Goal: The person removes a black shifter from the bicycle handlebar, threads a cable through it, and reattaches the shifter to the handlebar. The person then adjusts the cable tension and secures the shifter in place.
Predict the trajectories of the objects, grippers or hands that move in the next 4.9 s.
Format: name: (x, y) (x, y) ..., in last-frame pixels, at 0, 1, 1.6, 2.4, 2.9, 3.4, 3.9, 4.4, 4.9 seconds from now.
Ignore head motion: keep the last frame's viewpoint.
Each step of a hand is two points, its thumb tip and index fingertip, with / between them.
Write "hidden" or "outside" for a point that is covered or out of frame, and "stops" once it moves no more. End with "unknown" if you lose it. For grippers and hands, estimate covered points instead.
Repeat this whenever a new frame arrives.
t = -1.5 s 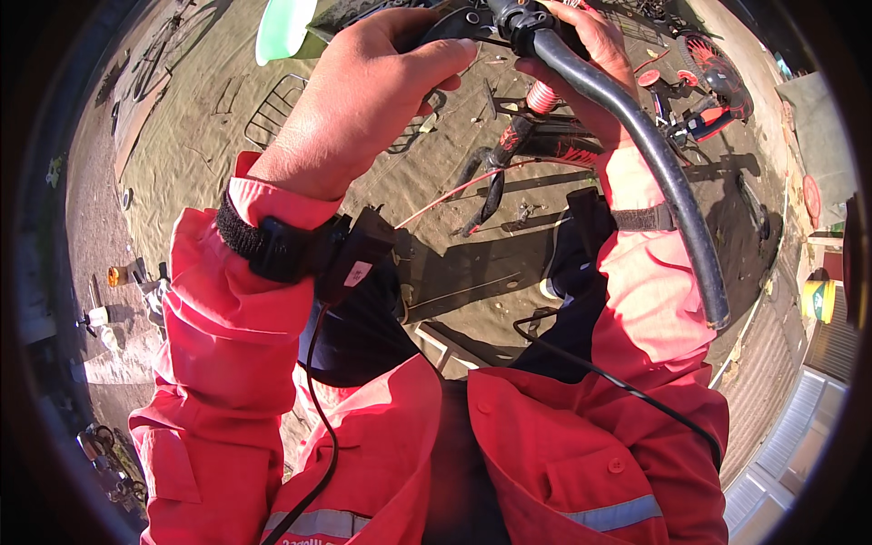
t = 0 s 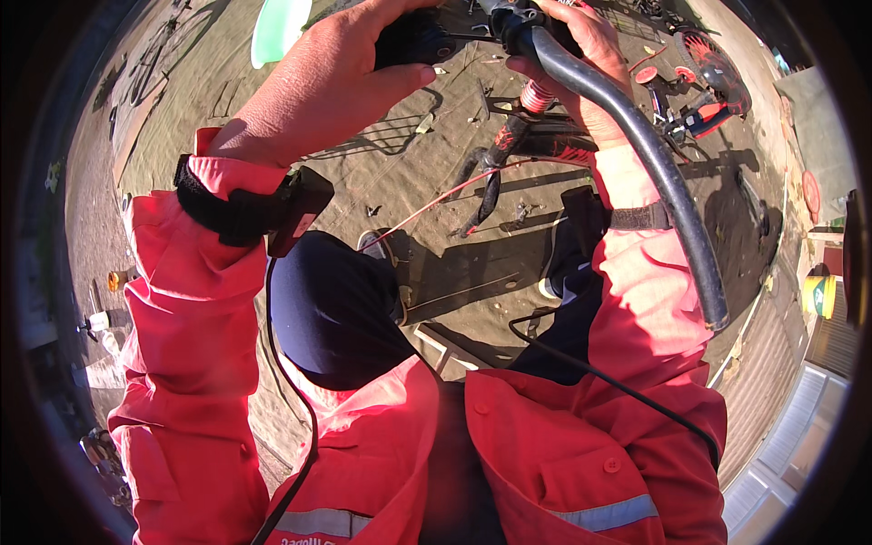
black folding hex multi-tool: (411, 41) (419, 66) (428, 61) (413, 39) (422, 72) (418, 66) (425, 69) (433, 45) (398, 59)
left hand: (431, 72)/(435, 7) (454, 18)/(448, 44) (467, 15)/(458, 42) (434, 65)/(437, 5) (463, 40)/(441, 45) (460, 17)/(451, 53) (464, 18)/(457, 51) (457, 70)/(447, 23) (424, 48)/(412, 12)
right hand: (511, 49)/outside (512, 59)/(524, 4) (515, 56)/(532, 1) (534, 33)/(525, 2) (527, 40)/(522, 4) (521, 44)/outside (523, 42)/(522, 3) (525, 44)/(521, 4) (527, 46)/(515, 11)

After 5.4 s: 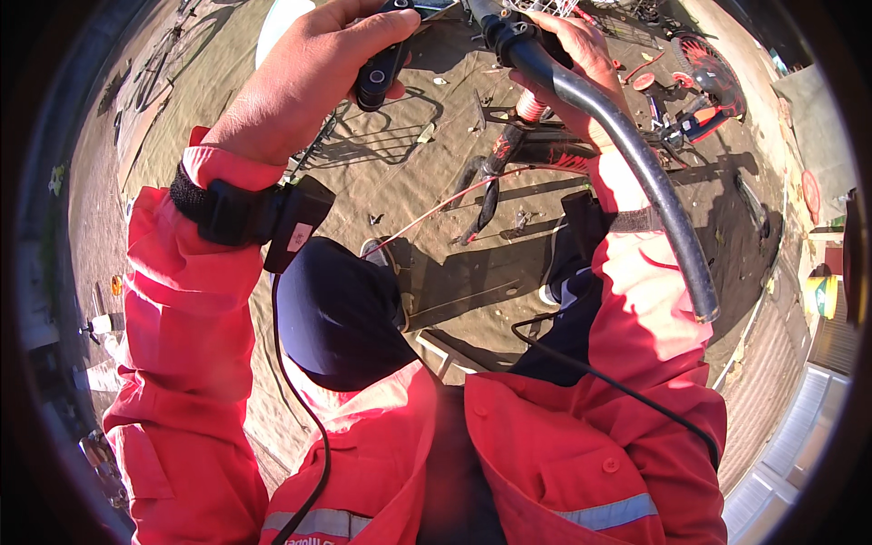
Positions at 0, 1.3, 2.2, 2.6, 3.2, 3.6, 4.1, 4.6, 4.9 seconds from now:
black folding hex multi-tool: (384, 60) (425, 32) (429, 40) (435, 20) (431, 15) (424, 10) (409, 1) (425, 45) (421, 43)
left hand: (414, 6)/(411, 20) outside/(451, 11) outside/(450, 14) (473, 28)/outside (457, 34)/outside (432, 43)/outside (423, 27)/outside (457, 14)/(442, 33) outside/(449, 26)
right hand: (519, 71)/(526, 12) (504, 75)/(519, 12) stops

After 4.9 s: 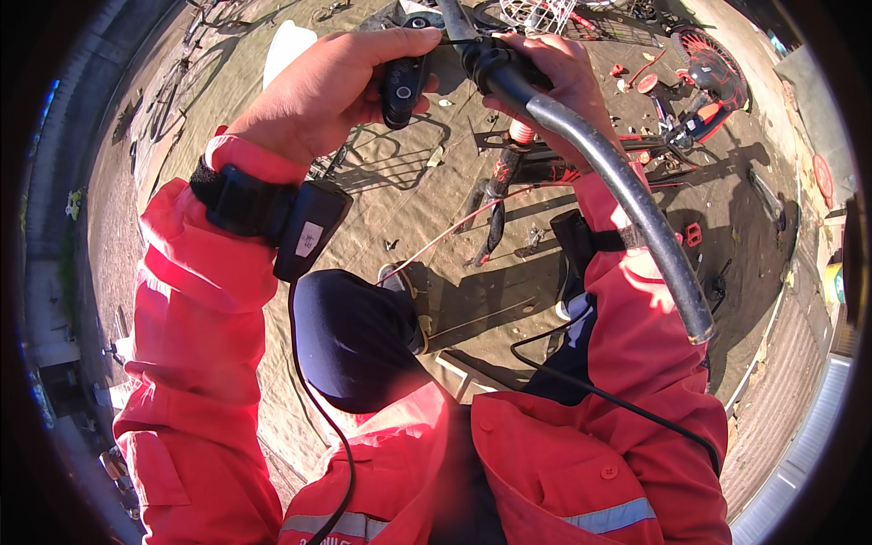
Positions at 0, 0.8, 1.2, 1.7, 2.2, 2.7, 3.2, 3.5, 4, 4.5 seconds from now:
black folding hex multi-tool: (405, 79) (412, 77) (410, 56) (405, 44) (378, 51) (404, 83) (400, 76) (403, 77) (406, 51) (376, 60)
left hand: (430, 33)/(431, 58) (447, 42)/(430, 65) (435, 69)/(420, 46) (417, 71)/(427, 9) (402, 66)/(387, 24) (426, 50)/(413, 64) (433, 30)/(433, 58) (438, 37)/(427, 64) (434, 73)/(411, 32) (410, 76)/(393, 43)

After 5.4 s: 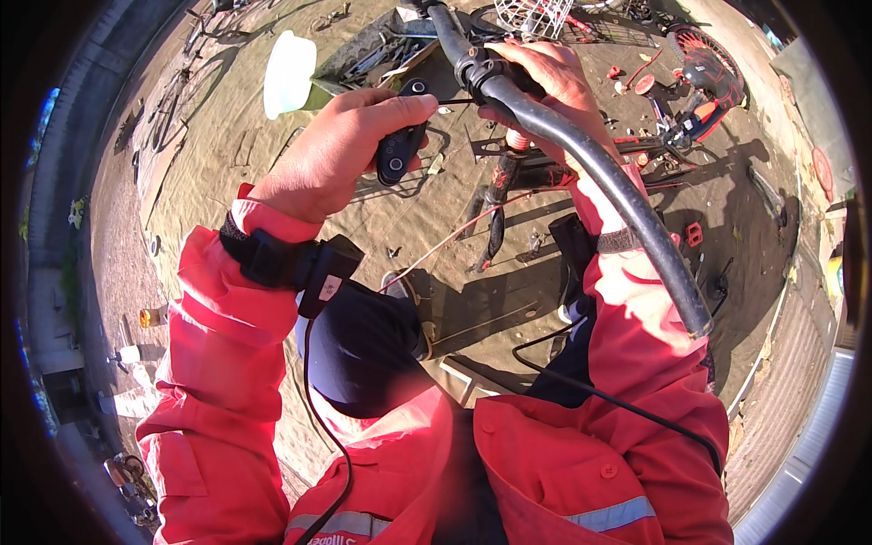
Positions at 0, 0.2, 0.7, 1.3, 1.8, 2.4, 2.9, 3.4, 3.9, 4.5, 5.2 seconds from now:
black folding hex multi-tool: (402, 136) (401, 134) (405, 130) (410, 133) (409, 133) (335, 167) (362, 272) hidden hidden hidden hidden
red and black bicycle frame with handlebar: (482, 75) (483, 73) (482, 74) (483, 73) (483, 73) (503, 69) (602, 66) (639, 74) (651, 56) (630, 72) (525, 108)
left hand: (425, 96)/(423, 120) (424, 84)/(426, 117) (438, 88)/(421, 117) (438, 98)/(421, 126) (438, 110)/(414, 129) (352, 157)/(344, 150) (366, 282)/(358, 268) (390, 268)/(387, 264) (406, 269)/(402, 265) (403, 266)/(402, 263) (381, 121)/(394, 116)
right hand: (485, 112)/(492, 49) (488, 114)/(493, 46) (486, 115)/(494, 46) (485, 115)/(495, 45) (484, 116)/(492, 45) (508, 100)/(508, 44) (594, 109)/(598, 67) (631, 103)/(643, 67) (636, 92)/(648, 61) (606, 85)/(619, 58) (525, 137)/(524, 70)

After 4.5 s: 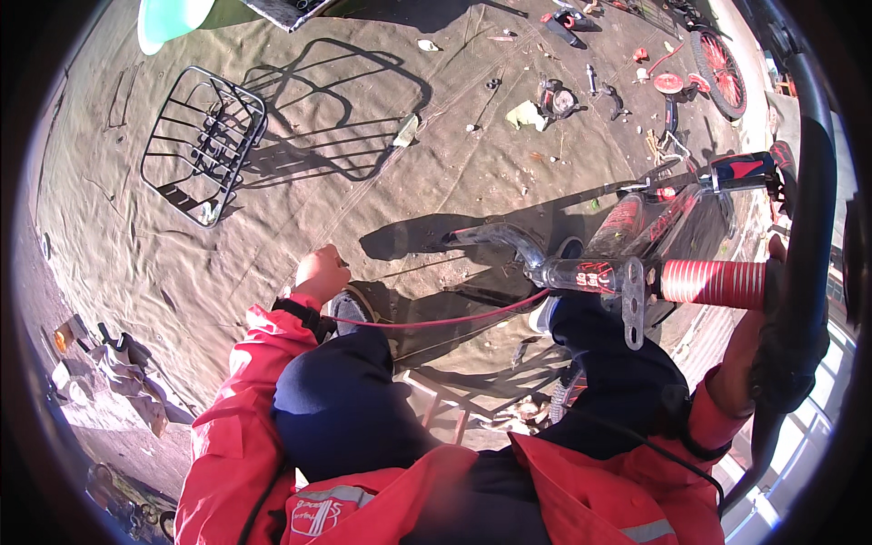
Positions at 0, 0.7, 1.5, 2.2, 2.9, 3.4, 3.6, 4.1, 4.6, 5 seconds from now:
red and black bicycle frame with handlebar: (797, 334) (726, 349) (726, 363) (722, 363) (723, 357) (722, 356) (722, 356) (725, 358) (721, 355) (729, 372)
small dark bolt: hidden (527, 255) (713, 351) (713, 361) (719, 366) (719, 367) (714, 361) (713, 359) (717, 369) (659, 409)
left hand: (339, 270)/(336, 263) (541, 387)/(549, 319) (724, 435)/(727, 416) (726, 436)/(718, 427) (727, 438)/(728, 429) (729, 439)/(725, 431) (720, 436)/(721, 429) (722, 436)/(715, 427) (725, 440)/(720, 437) (645, 444)/(601, 413)
right hand: (771, 297)/(795, 270) (691, 354)/(773, 332) (689, 366)/(763, 357) (684, 363)/(765, 352) (683, 359)/(763, 347) (683, 359)/(761, 343) (682, 359)/(760, 344) (682, 364)/(762, 347) (683, 355)/(761, 343) (692, 376)/(770, 357)

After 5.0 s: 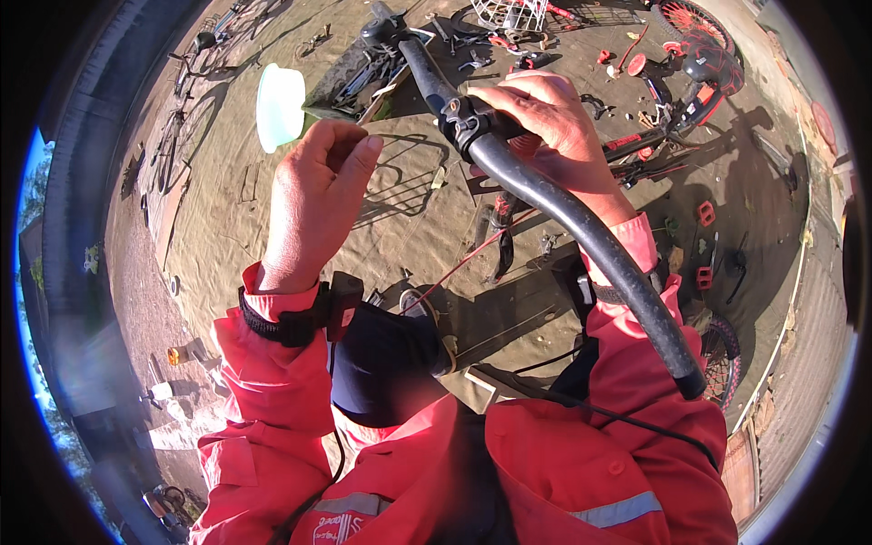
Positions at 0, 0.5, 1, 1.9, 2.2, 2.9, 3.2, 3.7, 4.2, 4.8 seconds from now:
black folding hex multi-tool: hidden (370, 300) (385, 304) (315, 230) (326, 235) (396, 308) (413, 310) (427, 311) (435, 317) (429, 297)
red and black bicycle frame with handlebar: (466, 123) (520, 105) (563, 88) (513, 132) (503, 156) (516, 200) (511, 196) stops
small dark bolt: (459, 128) (459, 128) (459, 128) (459, 128) (459, 128) (459, 128) (459, 128) (459, 128) (500, 208) (496, 205)
left hand: (375, 149)/(361, 147) (349, 289)/(340, 282) (387, 318)/(378, 300) (313, 231)/(322, 222) (308, 225)/(332, 204) (371, 290)/(399, 236) (390, 290)/(406, 235) (410, 292)/(424, 247) (427, 302)/(429, 255) (444, 312)/(414, 228)
right hand: (484, 153)/(477, 91) (515, 150)/(516, 73) (547, 127)/(555, 78) (509, 170)/(510, 87) (508, 196)/(505, 120) (534, 211)/(531, 167) (526, 208)/(526, 160) (530, 204)/(528, 161) (530, 205)/(530, 165) (523, 209)/(523, 159)

